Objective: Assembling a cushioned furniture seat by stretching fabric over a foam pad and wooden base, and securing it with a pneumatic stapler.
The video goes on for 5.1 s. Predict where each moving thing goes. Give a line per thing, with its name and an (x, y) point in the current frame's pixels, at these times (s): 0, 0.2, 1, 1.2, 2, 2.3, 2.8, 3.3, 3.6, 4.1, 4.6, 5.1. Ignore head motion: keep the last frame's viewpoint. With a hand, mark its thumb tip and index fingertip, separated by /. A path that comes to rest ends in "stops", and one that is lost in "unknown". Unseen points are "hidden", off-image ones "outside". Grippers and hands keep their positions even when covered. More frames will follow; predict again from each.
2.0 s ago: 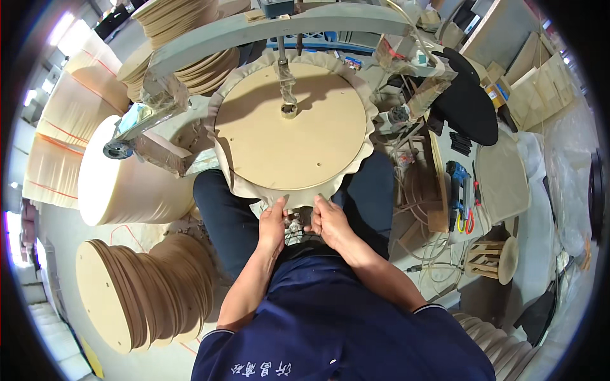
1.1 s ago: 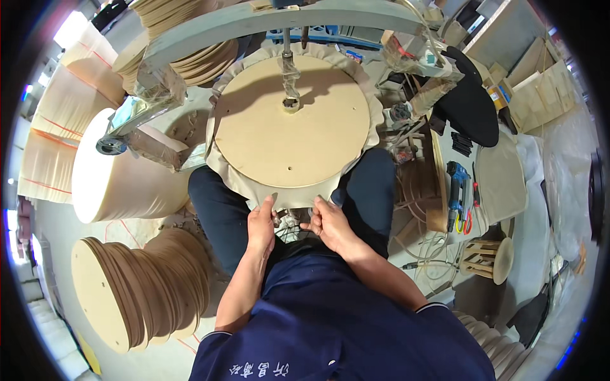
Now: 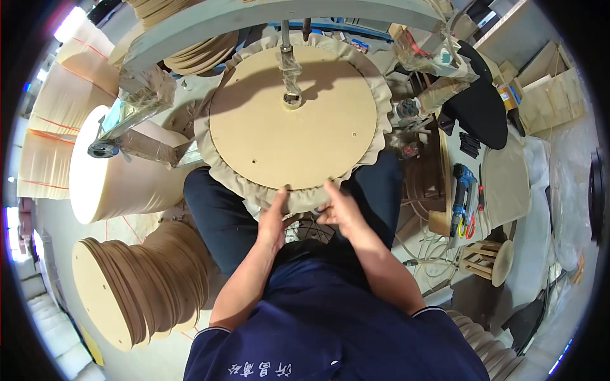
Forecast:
left hand: (281, 190)/(285, 192) (296, 189)/(303, 196) (296, 191)/(306, 200) (282, 192)/(291, 202) (283, 193)/(291, 203) (253, 194)/(261, 198) (284, 197)/(293, 209) (249, 192)/(258, 194) (284, 192)/(294, 200) (247, 194)/(255, 195) (274, 195)/(283, 205) (284, 192)/(291, 191)
right hand: (327, 182)/(319, 197) (337, 177)/(329, 188) (333, 181)/(325, 190) (328, 185)/(323, 194) (333, 184)/(325, 193) (315, 201)/(309, 219) (337, 186)/(329, 195) (311, 207)/(304, 223) (336, 185)/(328, 191) (312, 207)/(308, 224) (335, 194)/(332, 210) (346, 175)/(329, 182)

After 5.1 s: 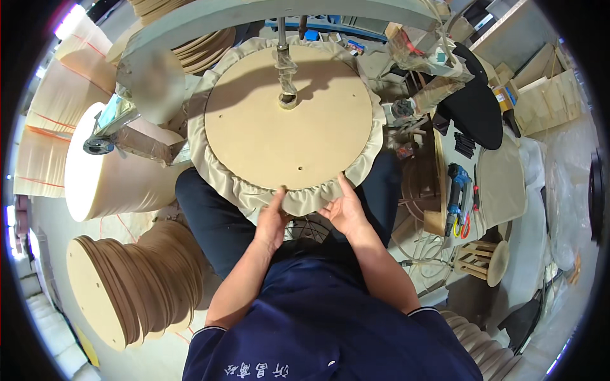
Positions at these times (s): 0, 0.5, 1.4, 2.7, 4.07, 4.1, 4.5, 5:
left hand: (279, 190)/(286, 189) (256, 200)/(264, 201) (250, 194)/(256, 193) (281, 192)/(289, 208) (263, 191)/(268, 195) (268, 190)/(272, 193) (263, 190)/(270, 206) (263, 186)/(266, 188)
right hand: (342, 174)/(324, 180) (312, 202)/(308, 220) (310, 201)/(305, 219) (326, 189)/(323, 202) (324, 187)/(311, 200) (331, 181)/(315, 193) (327, 186)/(325, 202) (335, 174)/(320, 180)

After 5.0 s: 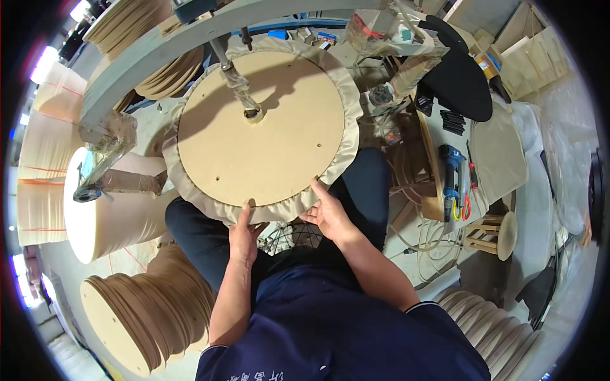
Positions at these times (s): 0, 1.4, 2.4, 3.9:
left hand: (246, 205)/(252, 204) (167, 193)/(163, 185) (298, 223)/(297, 196) (284, 191)/(283, 189)
right hand: (315, 180)/(303, 187) (333, 186)/(331, 192) (324, 192)/(320, 205) (322, 186)/(315, 205)

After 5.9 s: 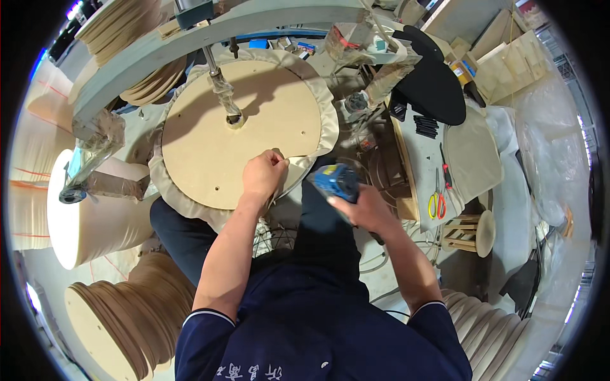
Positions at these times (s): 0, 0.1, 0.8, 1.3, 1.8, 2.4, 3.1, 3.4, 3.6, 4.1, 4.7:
blue pneumatic stapler: (341, 189) (326, 186) (341, 184) (317, 192) (319, 176) (315, 193) (332, 191) (316, 196) (308, 191) (331, 190) (305, 190)
left hand: (287, 163)/(281, 165) (288, 162)/(282, 165) (286, 182)/(290, 168) (283, 172)/(274, 173) (287, 161)/(283, 152) (282, 174)/(275, 176) (283, 185)/(286, 176) (282, 178)/(273, 178) (283, 176)/(274, 177) (287, 189)/(290, 172) (283, 173)/(275, 174)
right hand: (337, 201)/(346, 203) (319, 200)/(327, 194) (331, 197)/(336, 199) (312, 205)/(319, 201) (310, 188)/(319, 191) (310, 207)/(317, 203) (323, 202)/(330, 208) (312, 209)/(318, 205) (304, 204)/(311, 200) (321, 202)/(329, 204) (299, 206)/(306, 196)

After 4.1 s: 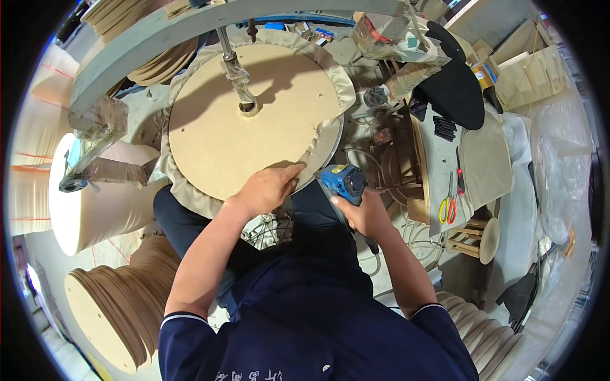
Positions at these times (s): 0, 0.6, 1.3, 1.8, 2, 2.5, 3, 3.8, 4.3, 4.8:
blue pneumatic stapler: (345, 188) (318, 187) (332, 196) (322, 181) (348, 185) (329, 197) (337, 183) (323, 187) (349, 188) (326, 190)
left hand: (298, 184)/(303, 166) (295, 166)/(286, 166) (291, 174)/(285, 174) (294, 162)/(291, 161) (297, 187)/(306, 170) (295, 174)/(286, 173) (301, 168)/(299, 162) (300, 167)/(290, 167) (300, 180)/(306, 166) (301, 169)/(293, 167)
right hand: (334, 199)/(341, 201) (311, 202)/(318, 192) (324, 210)/(330, 204) (314, 194)/(320, 185) (337, 196)/(342, 201) (322, 211)/(328, 202) (328, 194)/(334, 191) (315, 199)/(323, 197) (338, 198)/(343, 201) (319, 205)/(327, 197)

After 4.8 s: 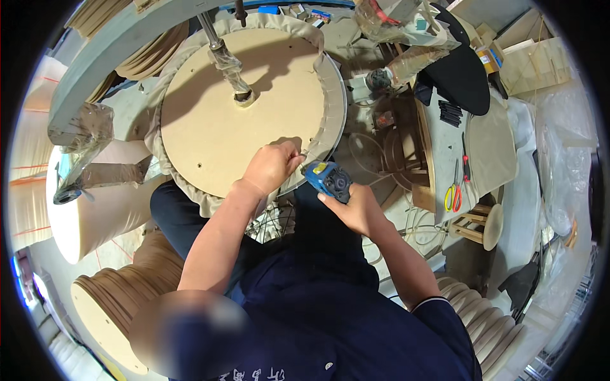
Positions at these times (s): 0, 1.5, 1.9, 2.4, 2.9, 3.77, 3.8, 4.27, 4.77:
blue pneumatic stapler: (330, 183) (358, 169) (341, 186) (325, 172) (351, 181) (356, 172) (357, 174) (330, 185) (347, 171)
left hand: (303, 160)/(294, 159) (310, 166)/(313, 144) (298, 164)/(293, 161) (302, 153)/(293, 152) (299, 168)/(300, 160) (306, 168)/(305, 157) (305, 174)/(306, 162) (299, 160)/(288, 160) (306, 162)/(306, 146)
right hand: (323, 199)/(331, 190) (345, 178)/(349, 187) (334, 201)/(341, 197) (319, 185)/(330, 180) (342, 193)/(347, 199) (341, 181)/(347, 186) (345, 182)/(350, 188) (324, 200)/(333, 198) (334, 182)/(339, 183)

